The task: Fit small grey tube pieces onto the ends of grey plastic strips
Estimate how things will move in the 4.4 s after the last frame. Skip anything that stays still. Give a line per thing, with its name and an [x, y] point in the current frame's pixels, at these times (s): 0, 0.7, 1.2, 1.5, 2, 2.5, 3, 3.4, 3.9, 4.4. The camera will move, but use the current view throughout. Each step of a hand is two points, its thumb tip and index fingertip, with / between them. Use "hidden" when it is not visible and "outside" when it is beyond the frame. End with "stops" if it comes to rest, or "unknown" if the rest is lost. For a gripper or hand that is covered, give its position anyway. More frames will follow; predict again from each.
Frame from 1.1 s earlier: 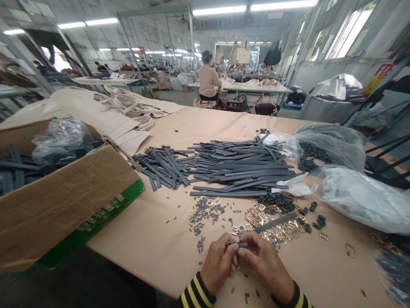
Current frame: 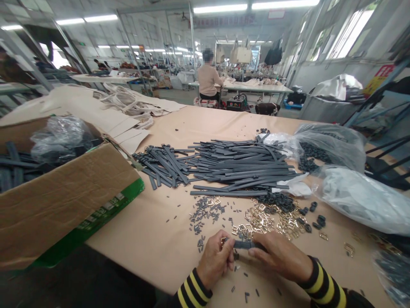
long grey plastic strip: [247, 245] [242, 248] [240, 247] [238, 237] hidden hidden hidden hidden hidden hidden
long grey plastic strip: [227, 193] [227, 193] [227, 193] [227, 193] [227, 193] [225, 195] [243, 218] [244, 205] [330, 209] [240, 210]
long grey plastic strip: hidden hidden hidden hidden hidden [227, 192] [244, 202] [240, 203] [324, 204] [239, 204]
left hand: [235, 238]/[233, 245] [239, 241]/[236, 249] [241, 249]/[242, 254] [229, 225]/[225, 228] [196, 190]/[194, 189] [222, 212]/[226, 204] [237, 205]/[241, 200] [237, 193]/[238, 196] [295, 189]/[298, 189] [272, 225]/[279, 230]
right hand: [252, 249]/[257, 253] [245, 248]/[253, 263] [240, 254]/[243, 268] [243, 242]/[245, 257] [277, 214]/[273, 220] [255, 195]/[253, 197] [254, 224]/[248, 221] [261, 212]/[259, 208] [291, 200]/[292, 177] [256, 210]/[250, 211]

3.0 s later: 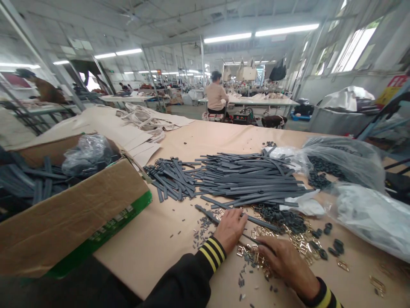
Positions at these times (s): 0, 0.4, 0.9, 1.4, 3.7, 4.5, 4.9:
long grey plastic strip: [249, 238] [250, 223] [334, 236] [246, 229] hidden [240, 263] [244, 264]
long grey plastic strip: [251, 219] [247, 220] [335, 229] [245, 222] [276, 250] stops
left hand: [242, 222]/[247, 217] [243, 209]/[244, 213] [299, 211]/[303, 211] [280, 248]/[288, 255] [217, 254]/[221, 239] [227, 245]/[228, 260] [227, 245]/[227, 257]
right hand: [260, 246]/[254, 242] [268, 233]/[266, 228] [295, 223]/[294, 199] [262, 229]/[256, 230] unknown

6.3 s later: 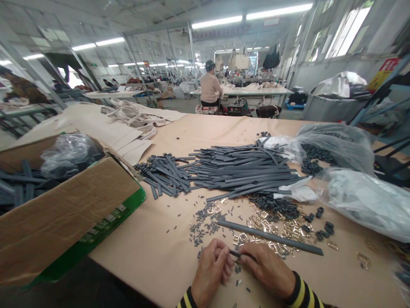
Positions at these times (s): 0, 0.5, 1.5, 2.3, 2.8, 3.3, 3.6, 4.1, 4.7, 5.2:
long grey plastic strip: [237, 254] [251, 244] [267, 223] [255, 237] [247, 239] [250, 247] [251, 231] [254, 229] [255, 227] [252, 232]
left hand: [230, 247]/[229, 253] [234, 220]/[237, 227] [261, 221]/[258, 220] [254, 240]/[251, 234] [260, 247]/[261, 250] [249, 240]/[246, 248] [235, 218]/[235, 226] [225, 201]/[227, 201] [257, 236]/[254, 241] [250, 246]/[252, 250]
right hand: [244, 257]/[242, 264] [257, 245]/[260, 258] [273, 224]/[277, 238] [258, 237]/[255, 248] [251, 239]/[249, 244] [253, 249]/[254, 264] [259, 238]/[263, 255] [261, 235]/[260, 248] [252, 236]/[251, 241] [248, 245]/[246, 244]

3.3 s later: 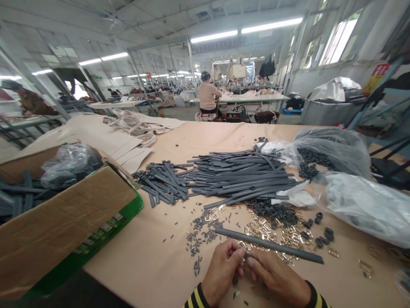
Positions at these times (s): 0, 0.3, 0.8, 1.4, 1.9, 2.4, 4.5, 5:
long grey plastic strip: [247, 256] [247, 239] [251, 237] [251, 235] [248, 240] [243, 243] hidden hidden
left hand: [246, 248]/[242, 257] [231, 226]/[232, 235] [223, 208]/[225, 208] [253, 244]/[250, 249] [246, 255]/[248, 260] [240, 253]/[244, 257] unknown
right hand: [250, 258]/[251, 275] [256, 246]/[260, 264] [257, 243]/[257, 256] [248, 244]/[248, 250] [245, 254]/[243, 253] [242, 250]/[241, 253] unknown

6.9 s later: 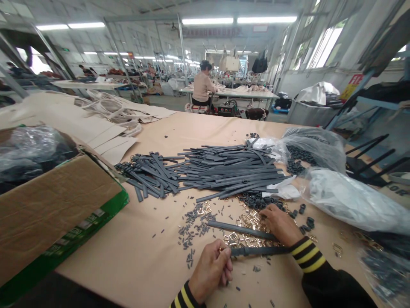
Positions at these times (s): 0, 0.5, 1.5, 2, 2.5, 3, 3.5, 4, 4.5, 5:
long grey plastic strip: [259, 251] [238, 250] [260, 244] [248, 251] [239, 259] [234, 258] [233, 261] [232, 258] hidden hidden
long grey plastic strip: [252, 232] [252, 232] [252, 232] [252, 232] [252, 232] [252, 232] [252, 232] [252, 232] [254, 232] [252, 243]
left hand: [232, 246]/[230, 258] [231, 245]/[229, 253] [227, 246]/[232, 260] [232, 250]/[230, 256] [235, 256]/[233, 260] [232, 255]/[231, 260] [233, 262]/[233, 263] [231, 255]/[229, 255] [189, 200]/[187, 196] [229, 231]/[227, 236]
right hand: [265, 218]/[260, 217] [246, 244]/[246, 246] [229, 257]/[226, 257] [249, 252]/[242, 240] [248, 263]/[251, 276] [237, 259]/[243, 273] [237, 266]/[239, 277] [235, 262]/[237, 275] [246, 230]/[245, 225] [248, 241]/[246, 246]

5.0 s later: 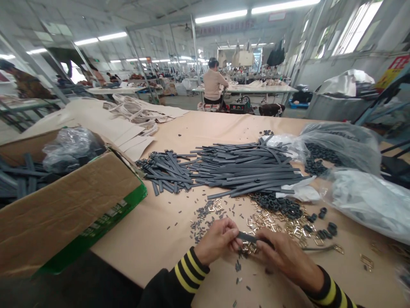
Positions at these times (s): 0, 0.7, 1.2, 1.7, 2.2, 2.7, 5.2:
long grey plastic strip: [263, 243] [245, 248] [246, 250] [249, 252] [246, 250] [248, 240] [251, 238]
left hand: [240, 230]/[238, 234] [240, 232]/[240, 247] [240, 233]/[239, 245] [239, 233]/[238, 244] [243, 245]/[247, 253] [242, 247]/[246, 252] [248, 236]/[249, 234]
right hand: [259, 241]/[257, 246] [249, 250]/[247, 262] [249, 252]/[245, 260] [251, 252]/[249, 260] [247, 251]/[248, 254] [251, 245]/[252, 249] unknown

